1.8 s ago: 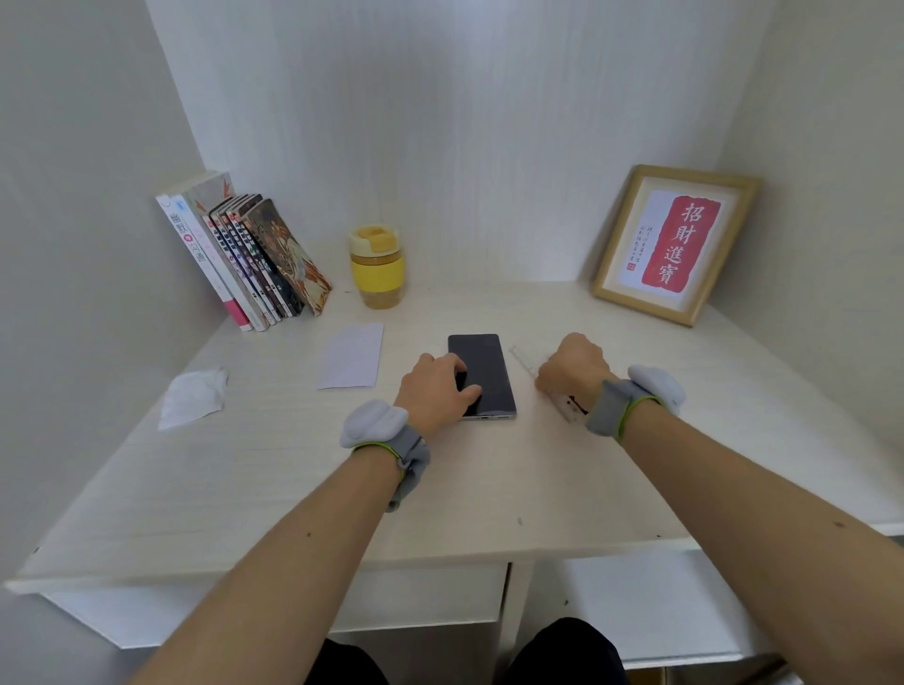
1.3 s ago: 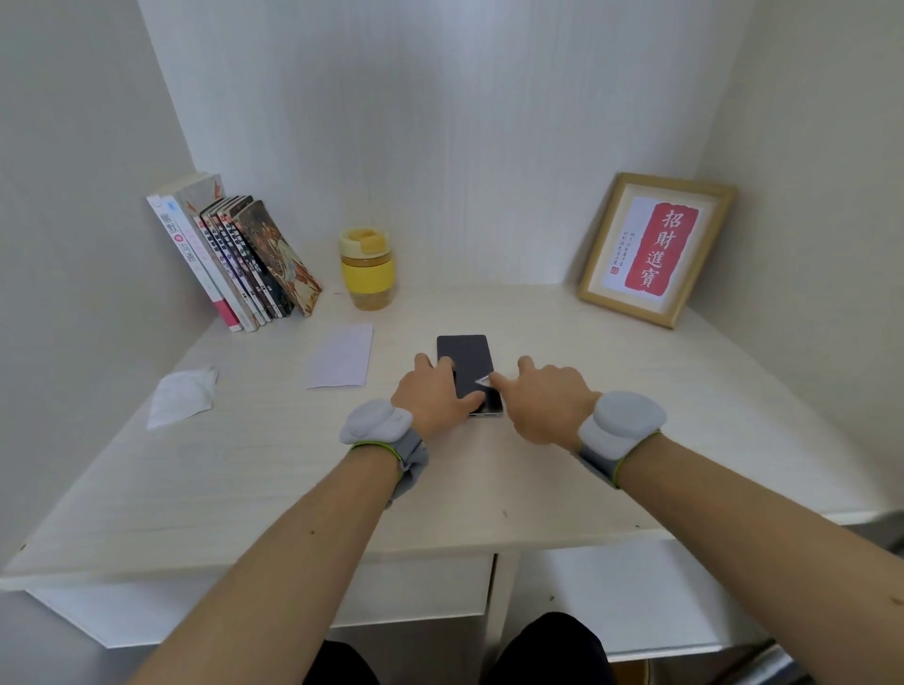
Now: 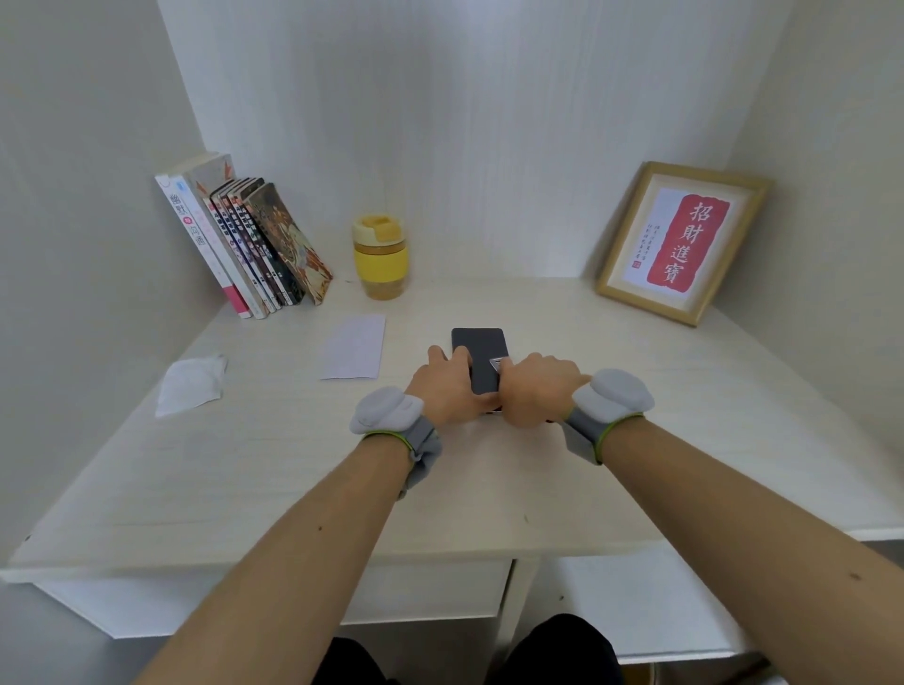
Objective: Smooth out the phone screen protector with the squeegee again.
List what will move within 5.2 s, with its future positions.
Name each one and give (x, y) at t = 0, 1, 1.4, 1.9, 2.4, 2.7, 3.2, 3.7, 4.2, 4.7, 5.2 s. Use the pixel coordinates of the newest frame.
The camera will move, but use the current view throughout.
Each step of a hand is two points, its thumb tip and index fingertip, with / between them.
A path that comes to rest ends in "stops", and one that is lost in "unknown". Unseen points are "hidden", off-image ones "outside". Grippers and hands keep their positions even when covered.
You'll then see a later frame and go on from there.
clear plastic ruler used as a squeegee: (514, 370) (506, 365) (536, 407) (516, 397) (483, 384) (473, 366) (486, 384) (519, 401) (504, 401) (527, 404) (548, 402)
left hand: (504, 393)/(469, 370) (504, 397)/(467, 368) (505, 394)/(469, 360) (490, 399)/(444, 350) (485, 404)/(439, 365) (483, 406)/(441, 369) (491, 400)/(441, 359) (478, 409)/(463, 373) (472, 414)/(464, 374) (467, 402)/(460, 364) (468, 403)/(468, 380)
right hand: (516, 398)/(512, 373) (509, 399)/(505, 363) (539, 415)/(516, 383) (505, 391)/(489, 382) (464, 395)/(477, 387) (463, 394)/(467, 369) (479, 393)/(468, 382) (519, 394)/(489, 383) (497, 396)/(465, 389) (524, 396)/(491, 390) (541, 400)/(507, 391)

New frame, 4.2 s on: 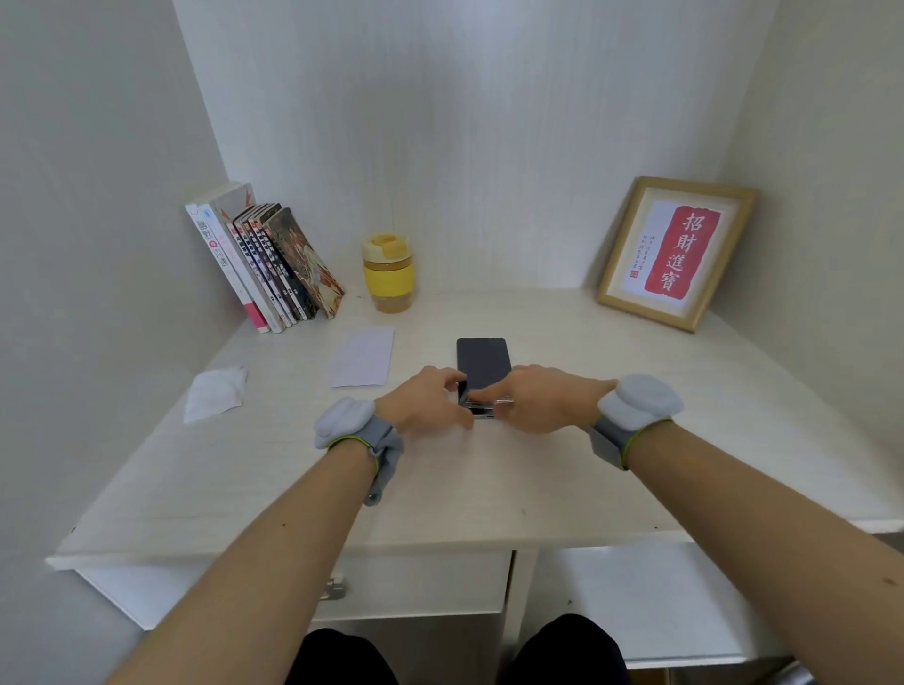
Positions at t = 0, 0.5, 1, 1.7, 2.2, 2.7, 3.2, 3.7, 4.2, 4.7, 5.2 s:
clear plastic ruler used as a squeegee: (504, 404) (526, 406) (546, 404) (535, 408) (549, 406) (551, 406) (553, 406) (544, 407) (547, 403) (576, 412) hidden
left hand: (475, 417)/(467, 380) (470, 406)/(464, 371) (470, 406)/(470, 386) (478, 399)/(467, 385) (484, 404)/(464, 380) (497, 405)/(465, 376) stops
right hand: (497, 399)/(467, 393) (522, 399)/(492, 394) (539, 402)/(507, 394) (528, 404)/(498, 393) (543, 404)/(511, 394) (545, 406)/(513, 394) (549, 406)/(518, 393) (543, 400)/(508, 392) (535, 404)/(507, 388) (554, 383)/(561, 368) (527, 367)/(541, 372)

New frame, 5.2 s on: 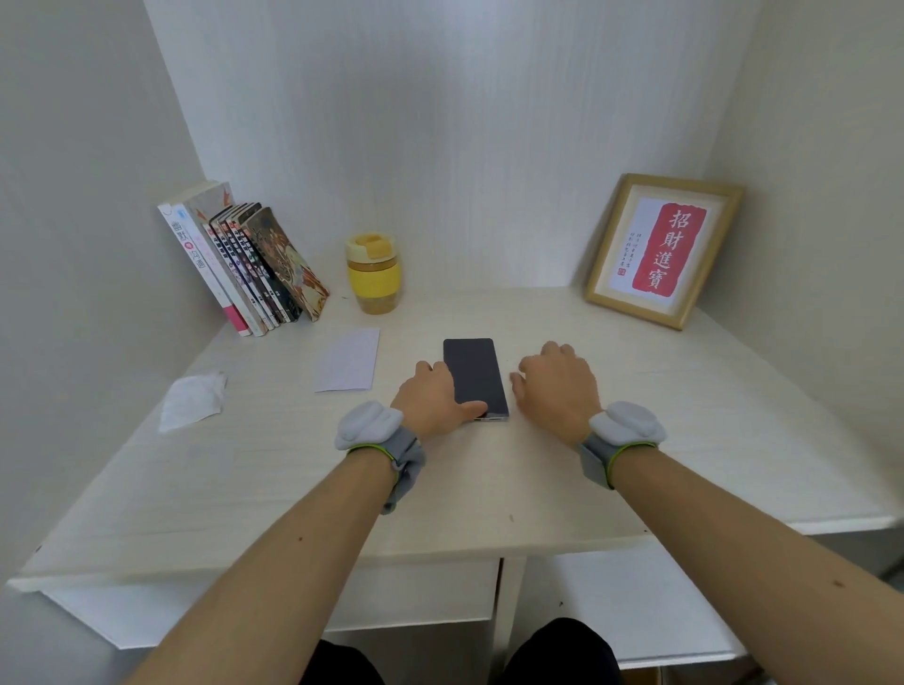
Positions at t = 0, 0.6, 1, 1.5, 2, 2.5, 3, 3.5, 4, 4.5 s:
left hand: (485, 403)/(447, 379) (481, 399)/(444, 387) (481, 400)/(446, 386) (472, 398)/(447, 395) (466, 400)/(437, 405) (467, 402)/(438, 405) (446, 363)/(423, 365) (454, 347)/(442, 325) (456, 343)/(451, 328) (455, 342)/(449, 329)
right hand: (514, 368)/(528, 373) (485, 392)/(501, 397) (486, 390)/(500, 403) (499, 397)/(504, 401) (492, 403)/(507, 405) (497, 405)/(508, 406) (505, 357)/(518, 381) (476, 348)/(497, 334) (476, 350)/(490, 341) (476, 348)/(489, 340)

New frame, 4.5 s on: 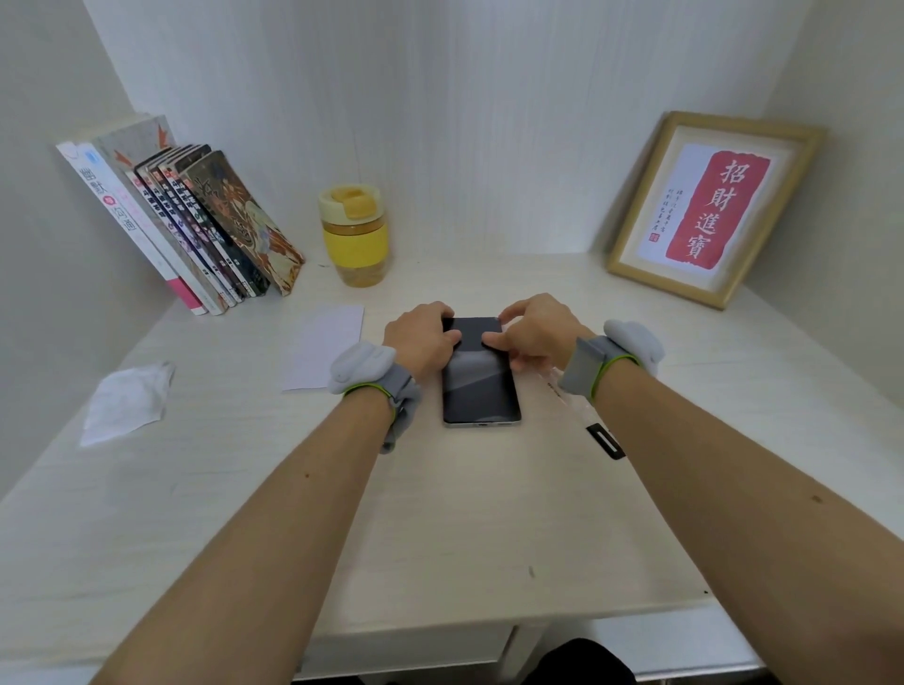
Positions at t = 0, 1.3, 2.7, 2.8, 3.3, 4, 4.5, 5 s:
left hand: (456, 326)/(447, 308) (483, 353)/(448, 335) (474, 396)/(448, 338) (473, 395)/(448, 338) (488, 409)/(462, 345) (502, 403)/(466, 343) (496, 408)/(465, 355) (505, 391)/(463, 334)
right hand: (480, 334)/(496, 323) (468, 357)/(509, 348) (484, 395)/(500, 382) (484, 395)/(500, 380) (488, 392)/(509, 381) (493, 425)/(496, 388) (500, 416)/(493, 380) (544, 386)/(580, 363)

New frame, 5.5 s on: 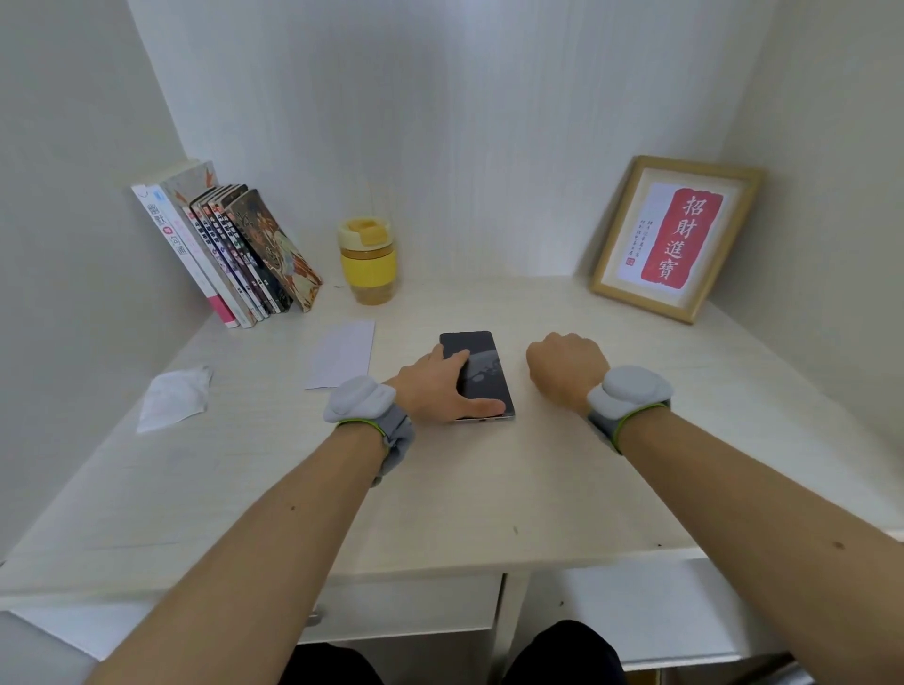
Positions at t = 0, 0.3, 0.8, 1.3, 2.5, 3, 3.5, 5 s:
clear plastic ruler used as a squeegee: (569, 395) (526, 343) (493, 338) (493, 364) (495, 374) (497, 379) (468, 393) (486, 371)
left hand: (503, 405)/(466, 346) (470, 372)/(450, 353) (418, 357)/(435, 315) (420, 356)/(436, 322) (422, 355)/(436, 319) (416, 357)/(437, 328) (419, 353)/(440, 326) (477, 403)/(457, 338)
right hand: (551, 360)/(556, 372) (532, 338)/(522, 334) (482, 325)/(468, 329) (473, 350)/(470, 363) (464, 354)/(472, 359) (481, 353)/(489, 370) (469, 363)/(472, 381) (492, 355)/(493, 369)

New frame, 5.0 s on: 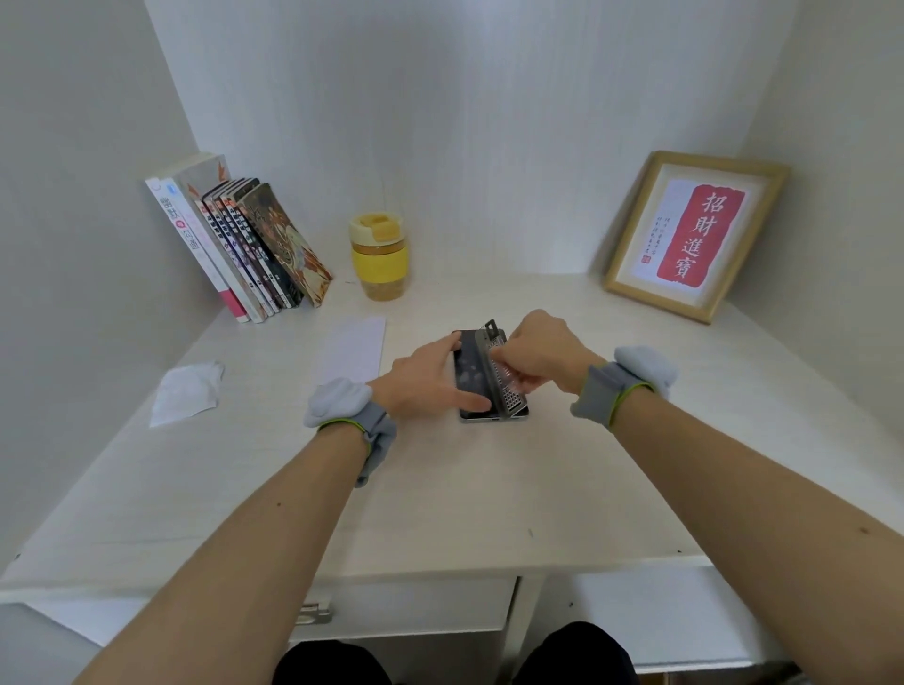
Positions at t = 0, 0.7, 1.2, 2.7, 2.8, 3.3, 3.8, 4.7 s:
clear plastic ruler used as a squeegee: (500, 370) (489, 380) (501, 395) (544, 371) (533, 382) (508, 385) (487, 382) (478, 378)
left hand: (490, 402)/(470, 336) (482, 390)/(450, 323) (449, 328)/(457, 337) (491, 393)/(458, 344) (493, 397)/(457, 346) (495, 407)/(475, 361) (495, 407)/(468, 363) (494, 409)/(461, 347)
right hand: (505, 354)/(506, 368) (492, 367)/(492, 383) (504, 375)/(506, 398) (526, 357)/(499, 346) (500, 383)/(490, 368) (497, 390)/(488, 389) (487, 394)/(484, 386) (475, 393)/(473, 381)

